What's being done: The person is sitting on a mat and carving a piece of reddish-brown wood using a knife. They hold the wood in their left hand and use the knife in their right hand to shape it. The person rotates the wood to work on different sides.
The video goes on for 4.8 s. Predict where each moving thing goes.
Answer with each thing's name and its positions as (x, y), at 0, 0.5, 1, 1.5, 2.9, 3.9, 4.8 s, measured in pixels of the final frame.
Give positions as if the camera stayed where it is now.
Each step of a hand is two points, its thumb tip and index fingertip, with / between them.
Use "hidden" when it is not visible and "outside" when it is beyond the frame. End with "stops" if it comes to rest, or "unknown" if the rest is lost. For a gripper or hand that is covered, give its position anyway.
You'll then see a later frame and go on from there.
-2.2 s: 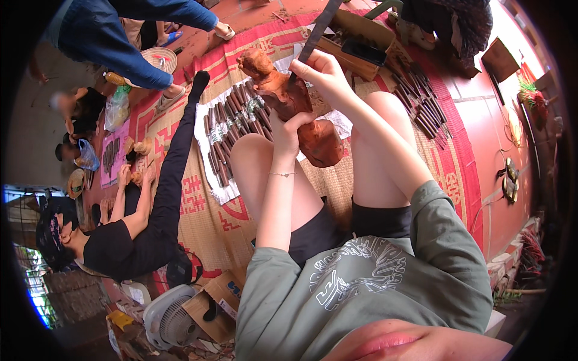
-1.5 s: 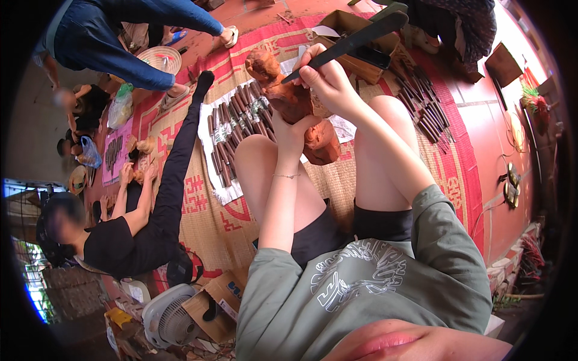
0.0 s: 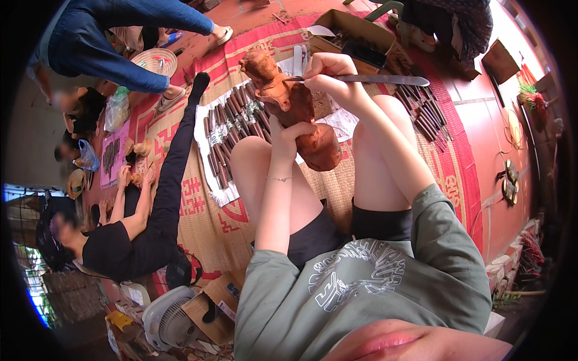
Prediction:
long flat metal carving knife: (359, 79) (363, 77) (357, 94) (347, 100) (341, 98) (345, 92) (347, 84)
left hand: (310, 127)/(300, 97) (309, 132)/(297, 94) (295, 123)/(295, 98) (301, 125)/(291, 97) (300, 125)/(296, 101) stops
right hand: (307, 82)/(314, 83) (314, 85)/(320, 87) (309, 96)/(316, 94) (295, 93)/(298, 94) (292, 92)/(305, 95) (296, 85)/(307, 89) (297, 84)/(306, 87)

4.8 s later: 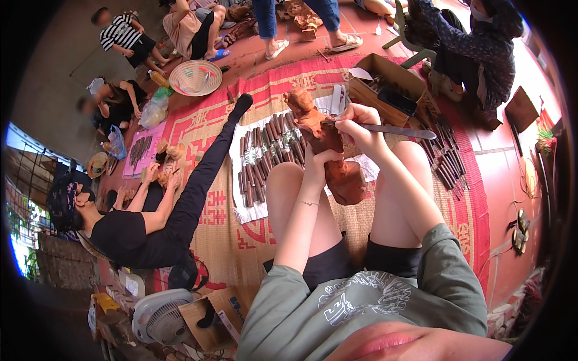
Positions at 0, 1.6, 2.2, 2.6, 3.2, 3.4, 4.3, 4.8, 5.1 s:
long flat metal carving knife: (381, 128) (387, 127) (379, 130) (370, 143) (376, 136) (380, 117) (372, 140) (372, 139) (377, 139)
right hand: (339, 122)/(346, 126) (340, 125)/(350, 128) (337, 125)/(344, 127) (331, 133)/(335, 132) (333, 127)/(340, 131) (348, 107)/(357, 121) (332, 136)/(338, 137) stops

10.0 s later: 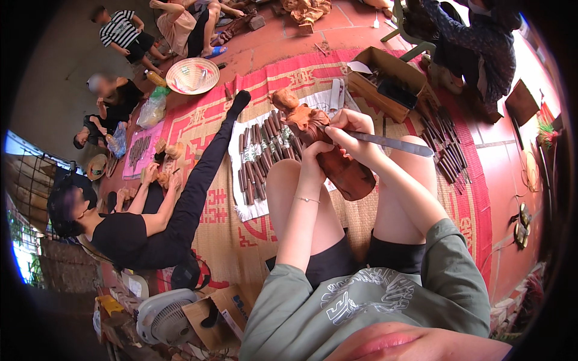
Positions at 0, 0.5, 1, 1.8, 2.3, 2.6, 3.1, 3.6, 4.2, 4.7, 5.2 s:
reddish-brown wooden figurine: (322, 143) (320, 143) (314, 142) (317, 143) (316, 142) (315, 141) (314, 142) (308, 143) (291, 148) (336, 171) (350, 187)
long flat metal carving knife: (377, 140) (373, 141) (379, 140) (376, 143) (378, 140) (377, 138) (376, 140) (369, 120) (377, 121) (430, 183) (421, 202)
left hand: (327, 146)/(332, 132) (323, 145)/(331, 131) (315, 144)/(324, 132) (318, 144)/(323, 132) (317, 144)/(327, 133) (312, 143)/(325, 131) (313, 144)/(326, 134) (309, 145)/(319, 132) (297, 148)/(299, 138) (336, 172)/(343, 167) (345, 176)/(360, 179)
right hand: (330, 130)/(341, 133) (327, 130)/(335, 134) (331, 132)/(339, 136) (327, 137)/(336, 140) (328, 134)/(336, 137) (328, 134)/(336, 136) (327, 133)/(336, 136) (326, 136)/(334, 140) (336, 127)/(344, 132) (381, 170)/(389, 167) (374, 182)/(382, 185)

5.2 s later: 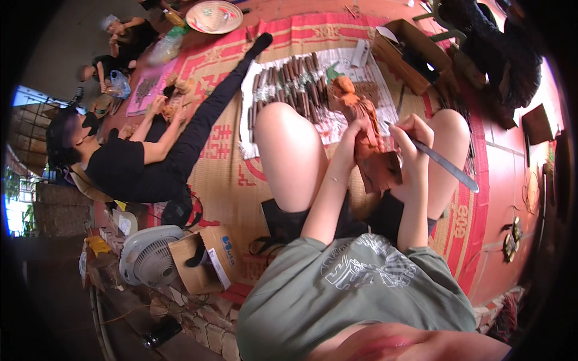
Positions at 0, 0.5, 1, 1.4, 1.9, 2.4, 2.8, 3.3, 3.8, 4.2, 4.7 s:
reddish-brown wooden figurine: (365, 132) (354, 127) (299, 108) (298, 112) (299, 114) (300, 114) (305, 111) (346, 110) (355, 115) (357, 117) (341, 134)
long flat metal carving knife: (435, 158) (419, 145) (460, 143) (451, 134) (448, 133) (449, 133) (455, 139) (438, 132) (412, 134) (414, 135) (421, 136)
left hand: (361, 119)/(375, 126) (351, 115)/(361, 114) (277, 108)/(304, 91) (272, 112)/(302, 93) (273, 113)/(303, 93) (274, 113)/(303, 94) (281, 110)/(310, 93) (338, 110)/(356, 106) (355, 115)/(363, 110) (354, 112)/(363, 113) (337, 127)/(346, 127)
right hand: (392, 126)/(399, 132) (383, 117)/(392, 124) (429, 110)/(435, 122) (423, 105)/(429, 112) (422, 106)/(429, 113) (425, 107)/(430, 113) (427, 108)/(433, 115) (404, 104)/(413, 109) (375, 111)/(384, 116) (374, 114)/(383, 117) (380, 112)/(387, 113)

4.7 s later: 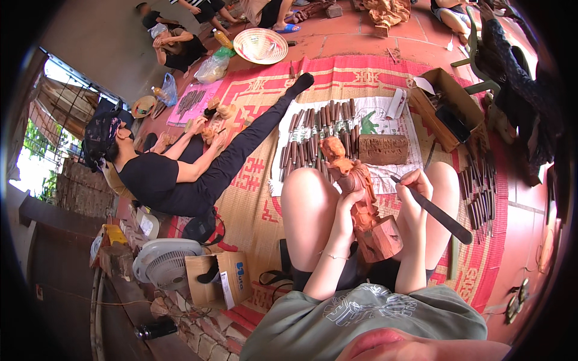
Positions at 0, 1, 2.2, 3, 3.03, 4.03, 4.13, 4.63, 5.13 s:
reddish-brown wooden figurine: (360, 198) (369, 216) (381, 181) (378, 175) (378, 175) (378, 182) (382, 187) (375, 190) (374, 192)
long flat metal carving knife: (433, 210) (446, 251) (440, 205) (429, 200) (429, 201) (424, 211) (428, 217) (417, 224) (415, 219)
left hand: (357, 192)/(367, 191) (372, 214)/(374, 202) (369, 151)/(391, 158) (367, 148)/(389, 165) (367, 148)/(388, 165) (368, 161)/(379, 179) (376, 167)/(382, 185) (370, 175)/(385, 175) (367, 175)/(380, 181)
right hand: (399, 183)/(405, 185) (422, 224)/(426, 222) (406, 172)/(409, 174) (389, 167)/(394, 172) (388, 170)/(394, 175) (389, 178)/(393, 180) (393, 184)/(398, 189) (388, 185)/(395, 190) (384, 187)/(389, 189)

